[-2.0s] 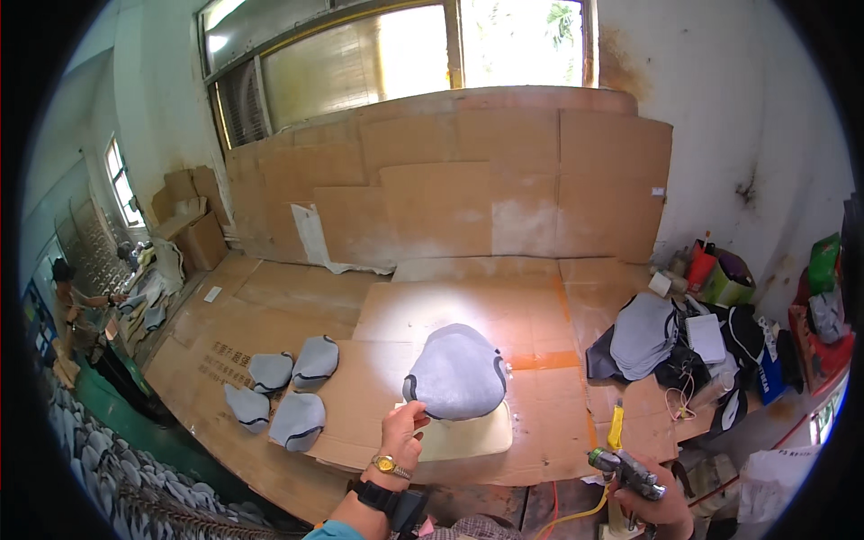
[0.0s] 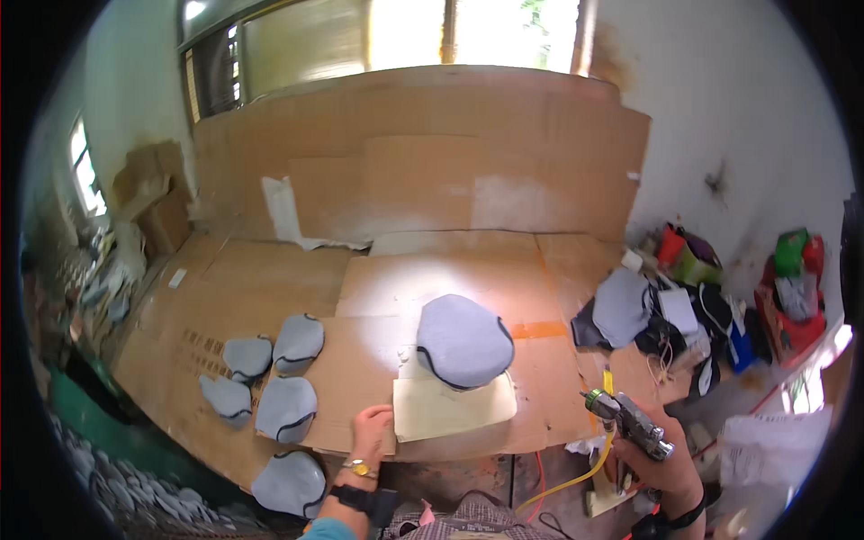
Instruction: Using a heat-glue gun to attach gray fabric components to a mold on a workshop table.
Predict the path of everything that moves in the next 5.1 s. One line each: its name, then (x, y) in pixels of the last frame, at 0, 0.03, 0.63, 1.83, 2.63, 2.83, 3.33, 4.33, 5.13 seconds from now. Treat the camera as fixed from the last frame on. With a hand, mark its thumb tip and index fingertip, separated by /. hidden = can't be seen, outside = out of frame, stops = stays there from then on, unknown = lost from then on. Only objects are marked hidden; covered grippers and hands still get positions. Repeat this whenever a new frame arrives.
metal glue spray gun with green nozzle: (630, 423) (635, 426) (603, 497) (671, 426) (673, 414) (655, 401) (688, 417) (662, 412) (546, 433)
gray fabric piece with black trim: (464, 340) (464, 340) (464, 340) (464, 340) (464, 340) (464, 340) (464, 340) (469, 334) (215, 417)
left hand: (381, 418)/(382, 413) (403, 408)/(404, 403) (425, 387)/(426, 374) (332, 407)/(331, 410) (352, 438)/(349, 432) (350, 437)/(347, 432) (373, 414)/(373, 410) (442, 365)/(439, 369) (200, 428)/(202, 432)
right hand: (618, 446)/(622, 404) (626, 448)/(631, 407) (595, 520)/(600, 480) (667, 450)/(670, 411) (669, 441)/(653, 401) (655, 430)/(642, 388) (684, 446)/(678, 408) (655, 437)/(655, 397) (548, 454)/(541, 438)

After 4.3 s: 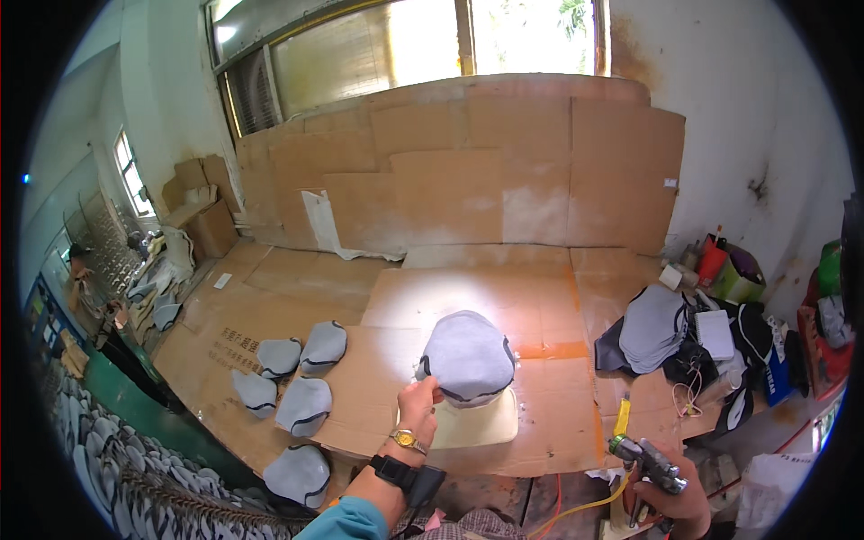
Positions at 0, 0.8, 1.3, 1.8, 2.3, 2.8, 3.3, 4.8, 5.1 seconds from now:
metal glue spray gun with green nozzle: (649, 463) (519, 464) (449, 485) (413, 511) (439, 481) (580, 440) (661, 484) (675, 464) (665, 476)
gray fabric piece with black trim: (467, 352) (231, 404) (243, 441) stops
left hand: (436, 381)/(434, 384) (218, 412)/(219, 416) (261, 452)/(266, 451) (258, 455)/(272, 459) (249, 482)/(263, 486) (258, 474)/(269, 474) (269, 438)/(282, 447) (345, 430)/(346, 431) (385, 403)/(383, 398)
right hand: (636, 491)/(646, 445) (517, 487)/(514, 469) (443, 507)/(446, 470) (404, 531)/(415, 493) (430, 501)/(438, 455) (569, 466)/(575, 418) (650, 505)/(660, 463) (657, 499)/(663, 452) (653, 509)/(657, 465)

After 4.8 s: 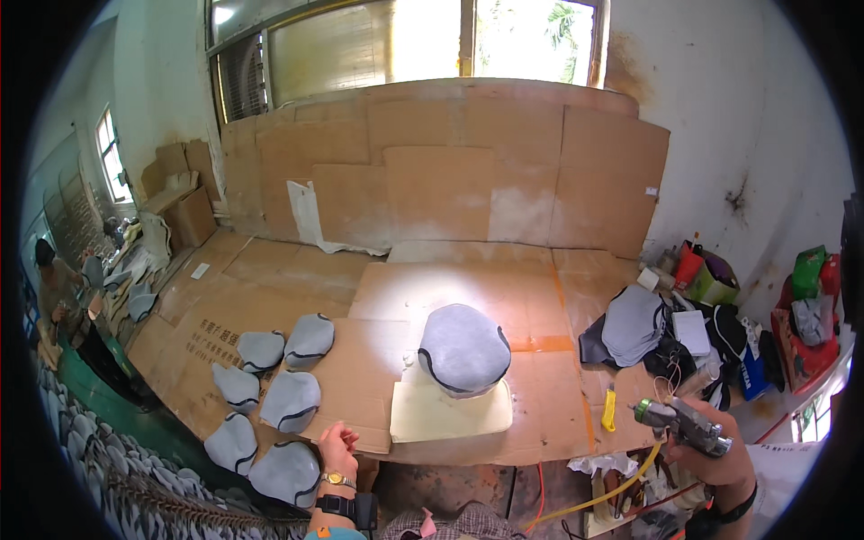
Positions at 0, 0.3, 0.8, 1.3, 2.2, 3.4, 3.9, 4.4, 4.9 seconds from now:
metal glue spray gun with green nozzle: (683, 425) (674, 439) (685, 440) (649, 443) (610, 447) (582, 419) (652, 461) (638, 494) (535, 503)
gray fabric piece with black trim: (464, 347) (464, 347) (464, 348) (464, 347) (351, 428) (358, 423) stops
left hand: (340, 424)/(340, 425) (383, 395)/(381, 390) (441, 382)/(437, 386) (433, 367)/(430, 371) (389, 433)/(394, 435) (337, 438)/(340, 433) (355, 418)/(356, 415) (374, 415)/(377, 415) (344, 429)/(348, 427)
right hand: (670, 458)/(671, 416) (667, 469)/(666, 429) (674, 467)/(678, 425) (641, 471)/(645, 431) (608, 467)/(604, 435) (575, 448)/(577, 404) (644, 479)/(650, 438) (625, 517)/(634, 475) (525, 532)/(529, 483)

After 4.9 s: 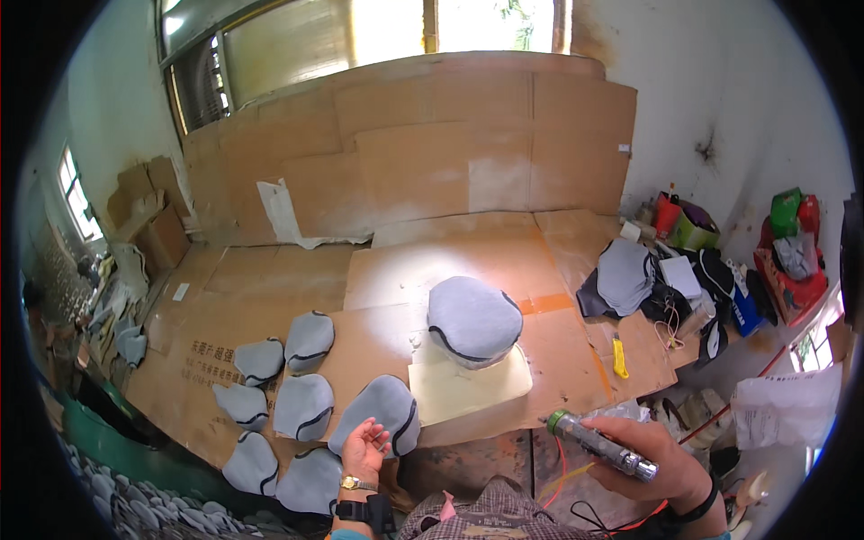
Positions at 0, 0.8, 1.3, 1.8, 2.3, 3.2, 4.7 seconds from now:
metal glue spray gun with green nozzle: (602, 445) (663, 393) (693, 373) (703, 380) (688, 403) (577, 434) (707, 370)
gray fabric piece with black trim: (474, 317) (474, 317) (474, 317) (474, 318) (457, 310) (289, 384) (368, 379)
left hand: (368, 424)/(371, 421) (374, 421)/(377, 419) (422, 380)/(422, 377) (454, 354)/(448, 358) (411, 324)/(409, 334) (259, 397)/(266, 413) (280, 379)/(287, 399)
right hand: (599, 477)/(592, 428) (667, 415)/(655, 373) (691, 402)/(684, 362) (696, 409)/(695, 370) (683, 428)/(682, 392) (571, 457)/(559, 412) (704, 390)/(702, 353)

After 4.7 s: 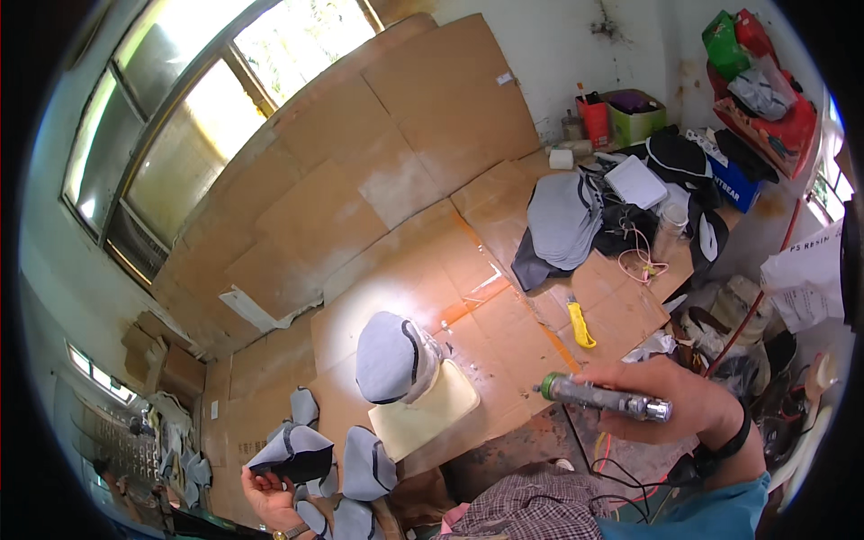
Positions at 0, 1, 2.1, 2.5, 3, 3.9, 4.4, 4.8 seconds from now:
metal glue spray gun with green nozzle: (605, 397) (344, 534) (471, 406) (521, 446) (540, 458) (468, 392) (451, 375) (440, 385)
gray fabric piece with black trim: (293, 452) (270, 463) (272, 460) (271, 456) (269, 457) (272, 517) (266, 527) (230, 521)
left hand: (240, 468)/(251, 480) (255, 467)/(264, 479) (256, 473)/(266, 482) (256, 465)/(265, 476) (254, 464)/(262, 475) (252, 530)/(264, 539) outside (230, 526)/(234, 528)
right hand: (608, 424)/(584, 377) outside/(331, 513) (472, 441)/(422, 391) (534, 486)/(497, 427) (545, 498)/(524, 437) (411, 402)/(387, 390) (428, 419)/(413, 406) (444, 434)/(436, 420)

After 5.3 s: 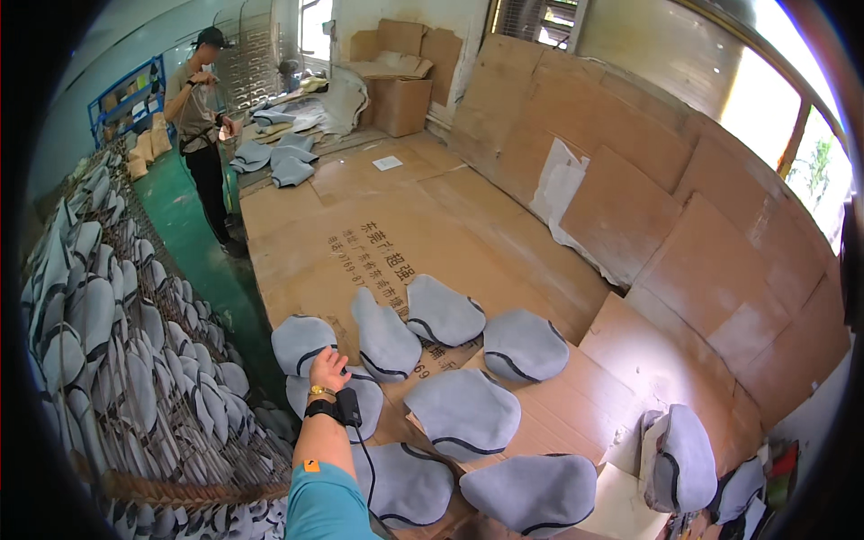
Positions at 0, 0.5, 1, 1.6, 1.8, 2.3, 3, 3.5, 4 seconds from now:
gray fabric piece with black trim: (686, 458) (686, 458) (684, 462) (685, 463) (680, 462) (680, 461) (685, 467) (663, 473) (584, 462)
left hand: (327, 347)/(330, 350) (476, 428)/(474, 426) (661, 489)/(650, 492) (660, 491)/(652, 496) (657, 491)/(645, 496) (650, 493)/(640, 498) (656, 496)/(650, 497) (654, 476)/(647, 478) (565, 456)/(555, 456)
right hand: outside outside outside/(673, 532) outside/(685, 528) outside/(686, 527) outside/(687, 526) outside unknown

